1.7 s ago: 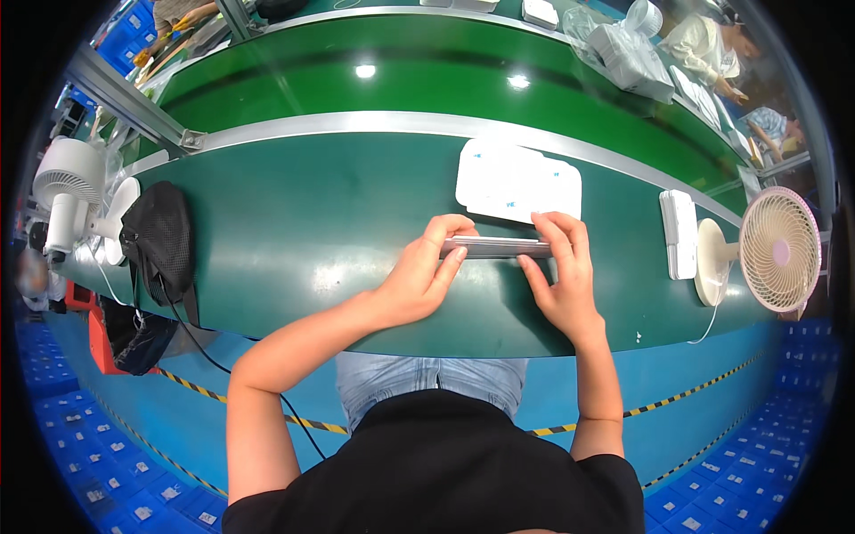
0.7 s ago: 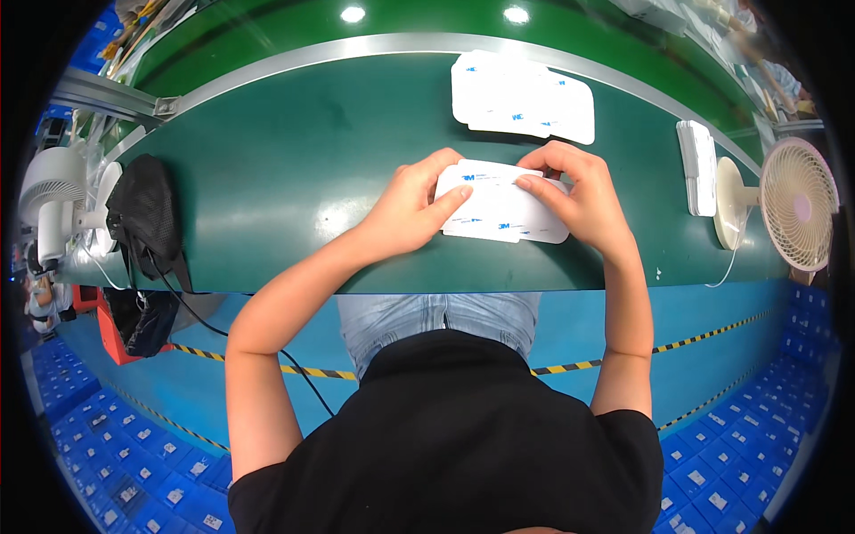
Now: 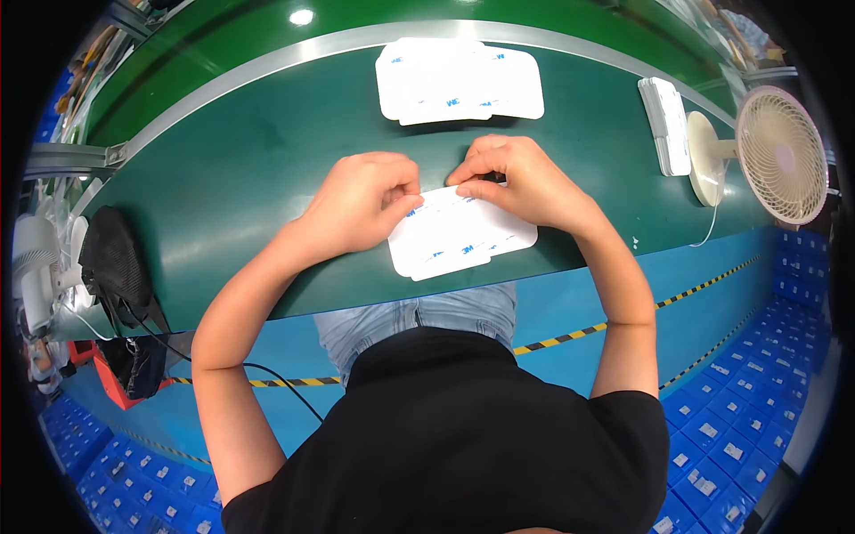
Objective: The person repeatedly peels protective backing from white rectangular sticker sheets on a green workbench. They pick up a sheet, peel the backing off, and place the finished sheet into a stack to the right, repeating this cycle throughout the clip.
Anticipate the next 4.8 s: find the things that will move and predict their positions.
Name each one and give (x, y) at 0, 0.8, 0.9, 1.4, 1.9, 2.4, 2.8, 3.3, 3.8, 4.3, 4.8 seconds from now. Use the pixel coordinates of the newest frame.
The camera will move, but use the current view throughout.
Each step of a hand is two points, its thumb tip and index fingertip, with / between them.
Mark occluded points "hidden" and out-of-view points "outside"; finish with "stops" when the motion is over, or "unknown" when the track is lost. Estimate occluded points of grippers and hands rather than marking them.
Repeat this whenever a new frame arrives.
bundle of white sticker sheets: (462, 230) (450, 240) (450, 239) (453, 237) (454, 252) (454, 258) (452, 261) stops
left hand: (415, 202)/(405, 199) (397, 230)/(404, 218) (404, 234)/(408, 212) (449, 297)/(437, 215) (433, 258)/(433, 230) (427, 258)/(433, 236) (432, 260)/(433, 234) (450, 288)/(424, 231) (464, 305)/(420, 235) (450, 319)/(412, 245) (448, 302)/(413, 246)
right hand: (462, 195)/(458, 185) (476, 217)/(466, 203) (474, 218)/(465, 203) (475, 217)/(464, 198) (465, 289)/(451, 230) (461, 293)/(449, 236) (444, 323)/(447, 236) (449, 311)/(467, 237) (462, 316)/(478, 238) (456, 312)/(474, 242) (472, 298)/(467, 268)

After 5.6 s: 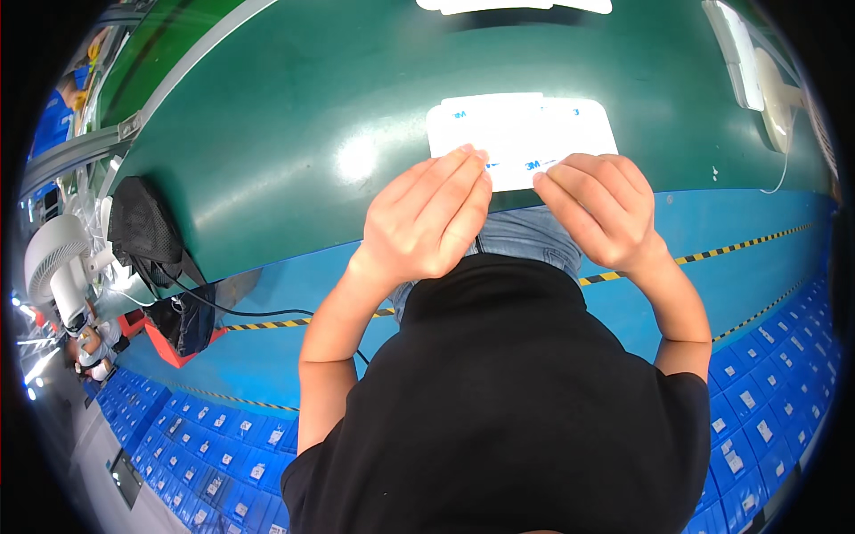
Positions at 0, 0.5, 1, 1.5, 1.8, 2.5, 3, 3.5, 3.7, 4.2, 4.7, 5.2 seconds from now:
bundle of white sticker sheets: (521, 143) (512, 132) (510, 128) (505, 121) (502, 120) (507, 127) (505, 127) (505, 129) (502, 122) stops
left hand: (474, 181)/(481, 174) (469, 190)/(476, 182) (487, 185)/(488, 169) (491, 175)/(488, 168) (488, 170)/(495, 158) (480, 217)/(480, 176) (475, 207)/(491, 174) (464, 211)/(465, 175) (459, 211)/(462, 176) (463, 207)/(467, 173) (477, 213)/(488, 174) (479, 208)/(487, 170)
right hand: (559, 196)/(548, 178) (550, 192)/(542, 176) (544, 164)/(549, 164) (529, 174)/(545, 152) (530, 159)/(539, 144) (535, 158)/(542, 137) (516, 170)/(530, 129) (526, 160)/(539, 117) (549, 167)/(556, 122) (542, 164)/(537, 117) (519, 171)/(527, 124) (517, 160)/(545, 124)

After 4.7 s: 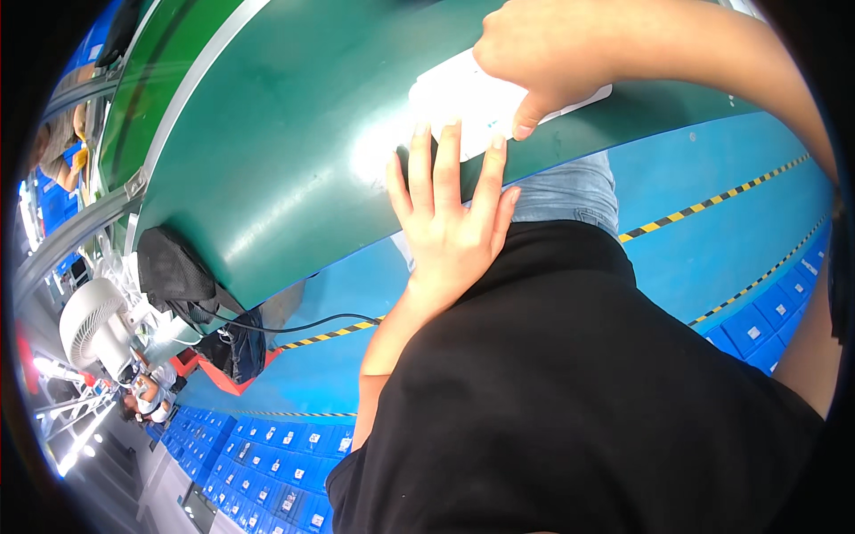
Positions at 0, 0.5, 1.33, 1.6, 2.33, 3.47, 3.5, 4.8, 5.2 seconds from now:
bundle of white sticker sheets: (505, 91) (503, 86) (501, 91) (499, 56) hidden hidden hidden hidden hidden
left hand: (500, 186)/(501, 143) (501, 180)/(499, 138) (427, 128)/(435, 84) (424, 116)/(440, 79) (447, 128)/(443, 100) (457, 135)/(460, 115) (458, 135)/(461, 115) outside (416, 21)/(428, 8)
right hand: (532, 133)/(529, 83) (527, 122)/(546, 79) (527, 32)/(528, 18) outside unknown

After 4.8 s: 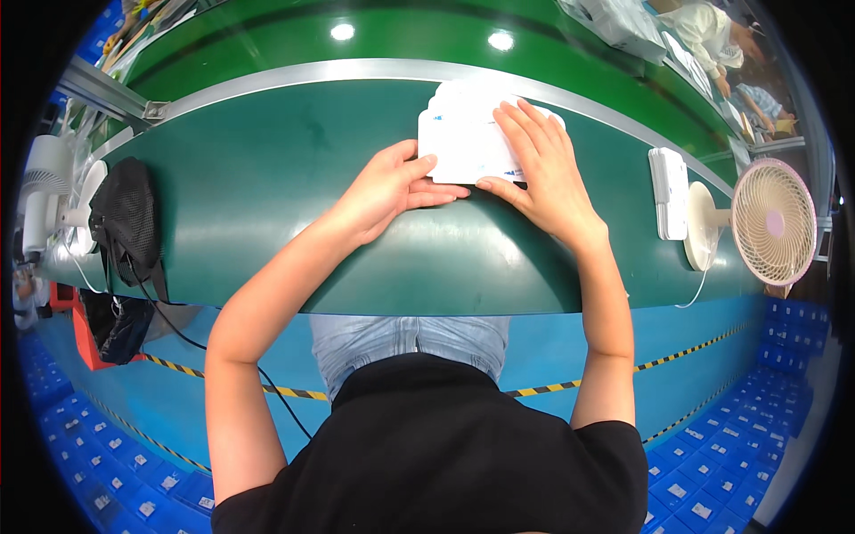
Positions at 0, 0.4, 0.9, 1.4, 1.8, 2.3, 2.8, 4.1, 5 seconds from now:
bundle of white sticker sheets: (490, 148) (483, 172) (478, 176) (487, 182) (493, 189) (503, 202) (501, 175) (489, 242) (490, 249)
white sticker sheet: hidden hidden hidden hidden (501, 157) (534, 131) (500, 128) stops
left hand: (437, 151)/(448, 153) (435, 173)/(446, 164) (429, 175)/(441, 157) (430, 187)/(443, 171) (433, 190)/(447, 174) (437, 201)/(451, 191) (424, 179)/(437, 166) (426, 248)/(445, 236) (411, 260)/(447, 247)
right hand: (479, 183)/(499, 114) (479, 200)/(499, 126) (494, 195)/(511, 126) (545, 159)/(546, 155) (548, 165)/(549, 166) (578, 117)/(573, 120) (610, 153)/(600, 122) (553, 242)/(554, 215) (601, 144)/(598, 145)

